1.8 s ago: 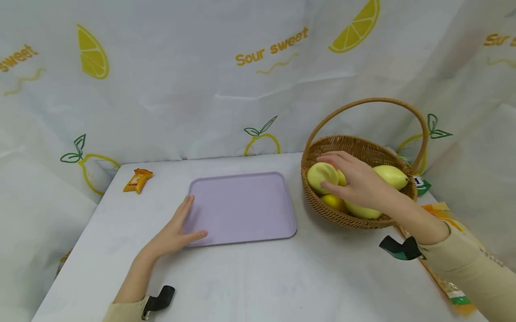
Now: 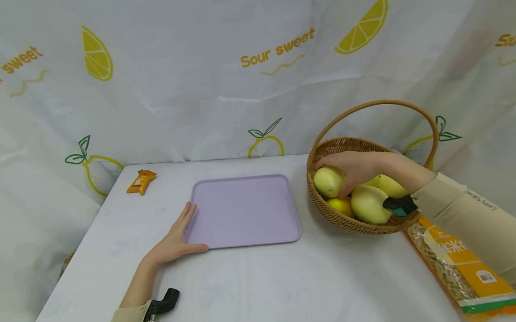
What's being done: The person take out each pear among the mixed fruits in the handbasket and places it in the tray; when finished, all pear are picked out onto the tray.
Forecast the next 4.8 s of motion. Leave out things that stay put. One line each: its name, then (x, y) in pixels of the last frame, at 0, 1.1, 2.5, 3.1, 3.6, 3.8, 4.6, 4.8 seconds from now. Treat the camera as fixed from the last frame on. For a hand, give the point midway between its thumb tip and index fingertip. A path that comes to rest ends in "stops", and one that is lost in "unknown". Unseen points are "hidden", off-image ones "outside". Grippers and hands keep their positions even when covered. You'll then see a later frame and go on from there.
pale yellow pear: (329, 182) (327, 177) (272, 186) (249, 194) (235, 198) (228, 197) (211, 187) (208, 188)
right hand: (333, 182) (332, 178) (276, 184) (254, 190) (239, 197) (232, 196) (215, 186) (212, 186)

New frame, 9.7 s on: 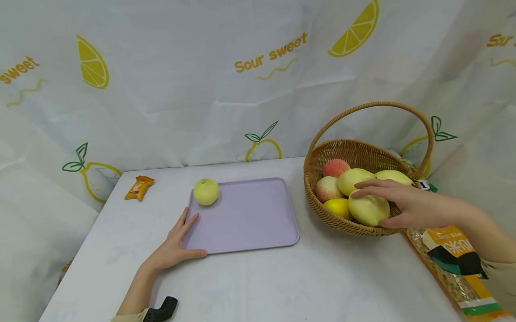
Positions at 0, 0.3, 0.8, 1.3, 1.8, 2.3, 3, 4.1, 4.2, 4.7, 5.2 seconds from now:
pale yellow pear: (368, 207) (368, 208) (368, 207) (367, 201) (354, 194) (340, 187) (313, 183) (271, 198) (269, 199) (259, 199) (251, 198)
right hand: (372, 211) (377, 208) (372, 211) (367, 205) (357, 193) (348, 183) (319, 180) (276, 196) (274, 197) (264, 195) (256, 195)

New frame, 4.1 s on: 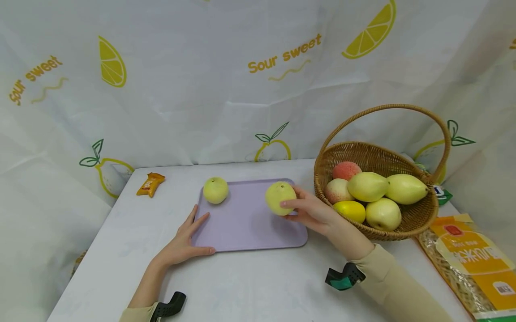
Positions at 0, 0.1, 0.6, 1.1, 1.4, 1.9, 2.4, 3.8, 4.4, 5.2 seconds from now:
pale yellow pear: (281, 199) (279, 199) (269, 199) (260, 198) (255, 194) (251, 190) stops
right hand: (286, 197) (284, 198) (274, 196) (265, 195) (261, 192) (257, 186) (256, 185) (260, 188) (269, 191) (290, 198)

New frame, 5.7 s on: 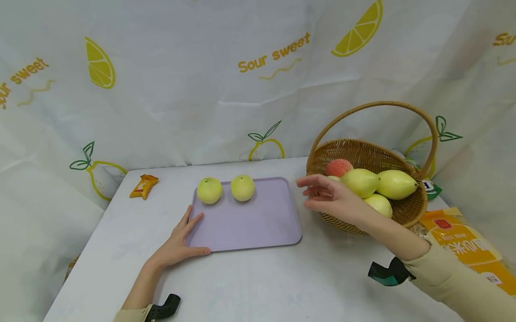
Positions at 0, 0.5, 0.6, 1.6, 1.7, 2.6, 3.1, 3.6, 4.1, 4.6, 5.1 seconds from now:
pale yellow pear: (360, 182) (360, 182) (360, 182) (358, 183) (358, 183) (355, 183) (349, 183) (342, 182) (335, 181) (316, 179) (295, 180)
right hand: (307, 194) (336, 183) (340, 181) (359, 182) (359, 184) (356, 184) (351, 180) (348, 177) (337, 176) (320, 175) (300, 175)

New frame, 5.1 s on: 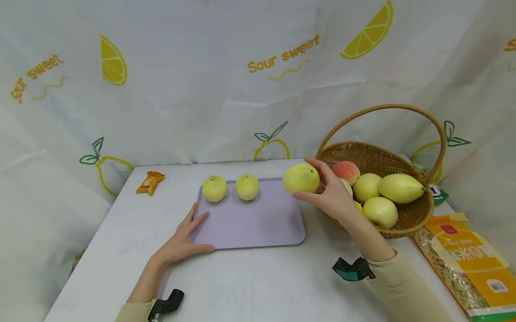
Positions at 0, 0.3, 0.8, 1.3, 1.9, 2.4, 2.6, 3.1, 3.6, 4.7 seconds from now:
pale yellow pear: (302, 180) (290, 183) (282, 189) (280, 187) stops
right hand: (306, 175) (295, 180) (286, 185) (286, 184) (284, 181) (284, 182) (284, 182) (288, 188) (290, 201) (302, 220)

